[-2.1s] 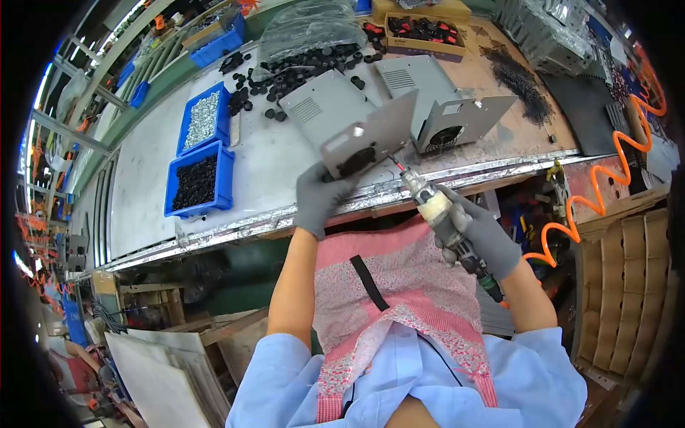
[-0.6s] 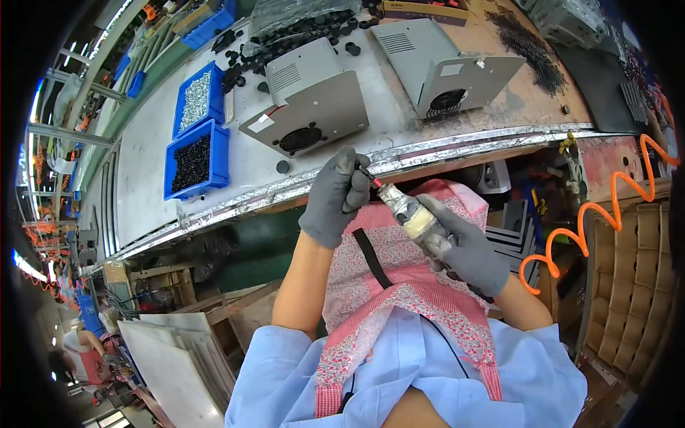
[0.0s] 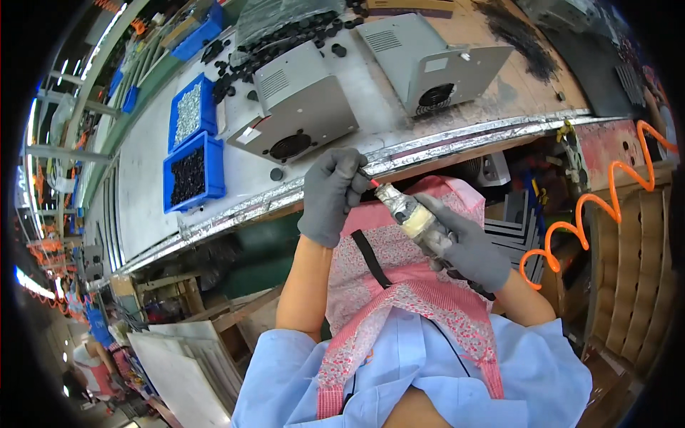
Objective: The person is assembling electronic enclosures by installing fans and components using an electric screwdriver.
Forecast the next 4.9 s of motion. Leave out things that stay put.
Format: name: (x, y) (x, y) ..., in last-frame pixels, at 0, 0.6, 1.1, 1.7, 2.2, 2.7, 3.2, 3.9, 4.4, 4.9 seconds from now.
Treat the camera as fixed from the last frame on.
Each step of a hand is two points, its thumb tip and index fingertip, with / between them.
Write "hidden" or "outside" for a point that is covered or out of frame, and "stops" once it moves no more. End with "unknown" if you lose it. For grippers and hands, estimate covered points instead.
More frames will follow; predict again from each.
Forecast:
gray metal enclosure with fan: (430, 66) (430, 66) (430, 66) (432, 60) (426, 63) (426, 79) (425, 90) stops
electric screwdriver with orange coiled cord: (424, 227) (482, 187) (481, 176) (490, 171) (493, 164) (500, 185) (508, 190) (505, 191) (501, 197) (448, 217)
left hand: (353, 152)/(360, 163) (395, 131)/(391, 126) (427, 115)/(427, 98) (443, 109)/(438, 101) (424, 70)/(426, 71) (440, 104)/(446, 104) (454, 111)/(455, 115) (433, 105)/(441, 99) (402, 88)/(404, 85) (363, 153)/(379, 138)
right hand: (428, 239)/(420, 198) (484, 183)/(484, 156) (483, 171)/(482, 146) (491, 174)/(495, 141) (497, 164)/(496, 137) (505, 192)/(503, 164) (510, 201)/(515, 173) (528, 174)/(495, 165) (512, 185)/(496, 165) (454, 227)/(450, 185)

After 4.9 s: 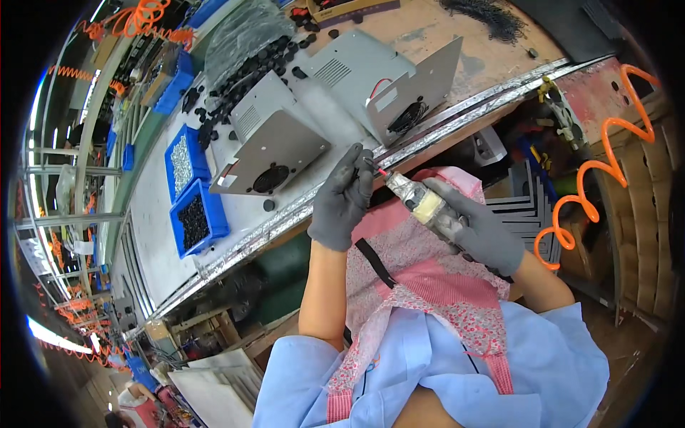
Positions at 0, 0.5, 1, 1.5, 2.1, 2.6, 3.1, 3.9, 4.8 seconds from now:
electric screwdriver with orange coiled cord: (433, 212) (429, 222) (429, 224) (426, 223) (442, 216) (454, 207) (451, 202) (449, 218) (431, 227)
left hand: (342, 167)/(355, 148) (349, 159)/(360, 143) (348, 159)/(360, 145) (349, 159)/(361, 141) (399, 145)/(393, 116) (407, 144)/(396, 110) (397, 147)/(389, 123) (327, 148)/(348, 140) (344, 157)/(363, 165)
right hand: (440, 221)/(430, 179) (431, 230)/(422, 194) (436, 233)/(421, 197) (431, 220)/(416, 195) (444, 230)/(435, 182) (459, 219)/(452, 174) (453, 204)/(446, 171) (451, 215)/(442, 185) (433, 236)/(424, 196)

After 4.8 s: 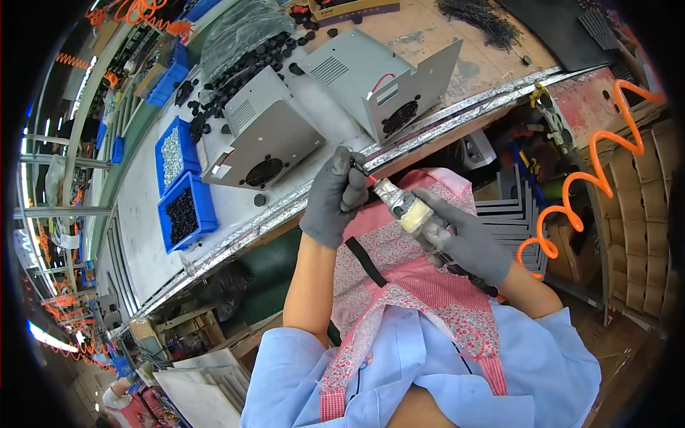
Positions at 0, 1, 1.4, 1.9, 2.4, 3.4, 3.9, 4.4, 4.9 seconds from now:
electric screwdriver with orange coiled cord: (425, 224) (449, 209) (445, 201) (446, 207) (436, 214) (424, 219) (426, 219) (475, 195) (467, 184)
left hand: (340, 151)/(358, 161) (348, 129)/(360, 132) (365, 122)/(378, 133) (324, 127)/(353, 125) (344, 157)/(359, 146) (341, 152)/(345, 145) (349, 149)/(355, 147) (357, 141)/(355, 127) (397, 141)/(391, 121)
right hand: (428, 232)/(418, 193) (450, 214)/(441, 179) (443, 198)/(436, 172) (446, 204)/(438, 178) (438, 225)/(429, 186) (427, 223)/(416, 194) (430, 227)/(417, 192) (467, 199)/(464, 164) (464, 186)/(459, 158)

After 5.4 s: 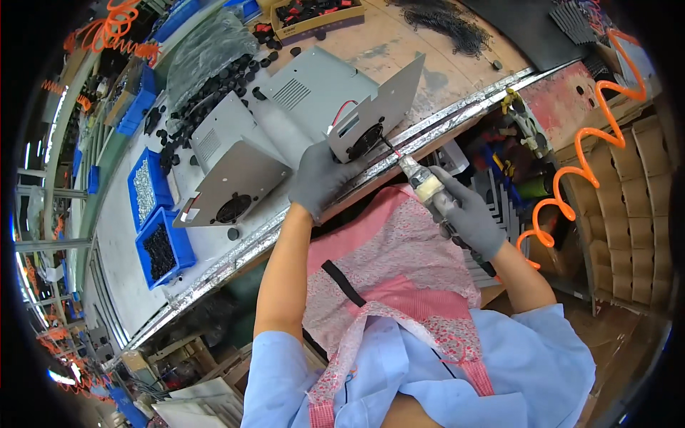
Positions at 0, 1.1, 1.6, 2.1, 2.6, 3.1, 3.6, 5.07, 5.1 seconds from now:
gray metal enclosure with fan: (348, 105) (350, 101) (344, 102) (344, 105) (344, 105) (351, 106) (326, 136) (320, 131) (320, 131)
electric screwdriver with orange coiled cord: (438, 199) (440, 198) (448, 199) (539, 141) (542, 97) (512, 80) stops
left hand: (367, 161)/(357, 144) (367, 161)/(358, 144) (366, 160)/(354, 144) (132, 250)/(118, 244) (203, 259)/(187, 247) (367, 159)/(346, 140) (341, 209)/(317, 179) (338, 191)/(310, 176) (337, 191)/(310, 174)
right hand: (438, 199)/(432, 171) (454, 182)/(441, 158) (459, 176)/(443, 156) (536, 155)/(542, 129) (533, 100)/(536, 95) (403, 53)/(400, 41) (319, 19)/(332, 8) (355, 87)/(344, 74) (357, 90)/(346, 75)

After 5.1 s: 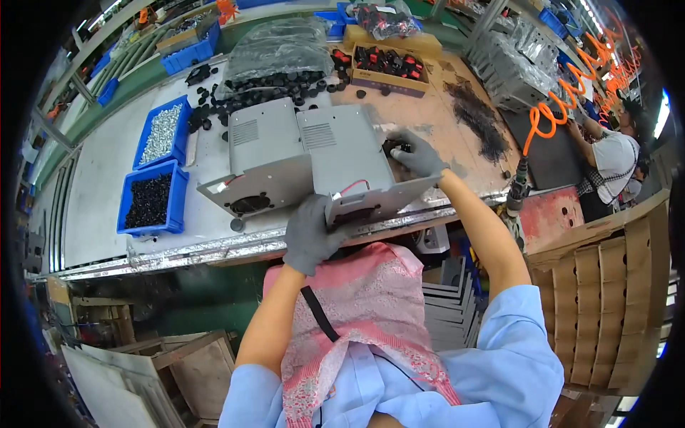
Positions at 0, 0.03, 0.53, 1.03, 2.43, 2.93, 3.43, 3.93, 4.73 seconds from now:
gray metal enclosure with fan: (263, 160) (263, 160) (263, 160) (263, 160) (263, 160) (263, 160) (263, 160) (251, 160) (246, 172)
red and black rocker switch: (396, 148) (397, 149) (453, 187) (367, 220) (349, 200) (349, 200) (349, 200) (349, 200) hidden
red and black rocker switch: hidden hidden hidden hidden (385, 232) (294, 258) (214, 217) (202, 199) (200, 191)
left hand: (353, 228)/(335, 205) (353, 228)/(335, 204) (354, 227)/(338, 198) (344, 230)/(336, 182) (331, 208)/(324, 179) (312, 268)/(296, 222) (238, 218)/(196, 183) (230, 189)/(217, 161) (231, 183)/(205, 153)
right hand: (395, 149)/(390, 133) (396, 151)/(392, 135) (468, 183)/(451, 176) (392, 211)/(362, 208) (368, 219)/(382, 179) (306, 203)/(278, 208) (244, 207)/(256, 197) (242, 202)/(246, 173) (294, 193)/(302, 156)

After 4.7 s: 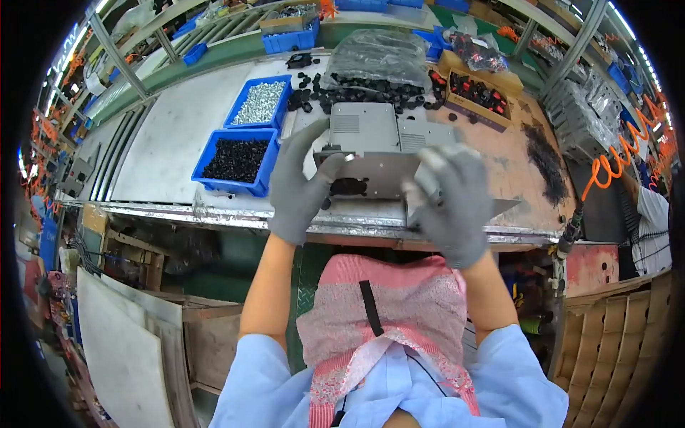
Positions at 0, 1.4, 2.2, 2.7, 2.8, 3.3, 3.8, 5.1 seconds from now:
gray metal enclosure with fan: (364, 155) (95, 174) (95, 174) (119, 160) (118, 162) (95, 167) (82, 186) (82, 186)
gray metal enclosure with fan: (441, 171) (385, 145) (162, 141) (153, 137) (150, 139) (118, 147) (102, 161) (102, 161)
red and black rocker switch: hidden (409, 229) (139, 148) (128, 142) (125, 144) (99, 153) (85, 167) (85, 167)
red and black rocker switch: (333, 155) (85, 175) (85, 175) (105, 165) (103, 166) (83, 171) (71, 189) (71, 189)
white plastic pallet board: (171, 139) (171, 139) (171, 139) (173, 144) (168, 145) (130, 153) (111, 160) (111, 160)
white plastic pallet board: (120, 351) (120, 351) (120, 351) (120, 351) (120, 351) (120, 351) (120, 351) (174, 356)
left hand: (348, 161)/(327, 127) (214, 105)/(205, 85) (151, 150)/(136, 139) (180, 195)/(168, 188) (174, 194)/(163, 188) (164, 197)/(159, 196) (223, 256)/(216, 249) (287, 314)/(303, 313)
right hand: (410, 183)/(427, 154) (474, 220)/(467, 215) (378, 219)/(374, 208) (388, 222)/(386, 212) (391, 221)/(389, 213) (387, 220)/(386, 212) (382, 219)/(381, 210) (251, 270)/(245, 264)

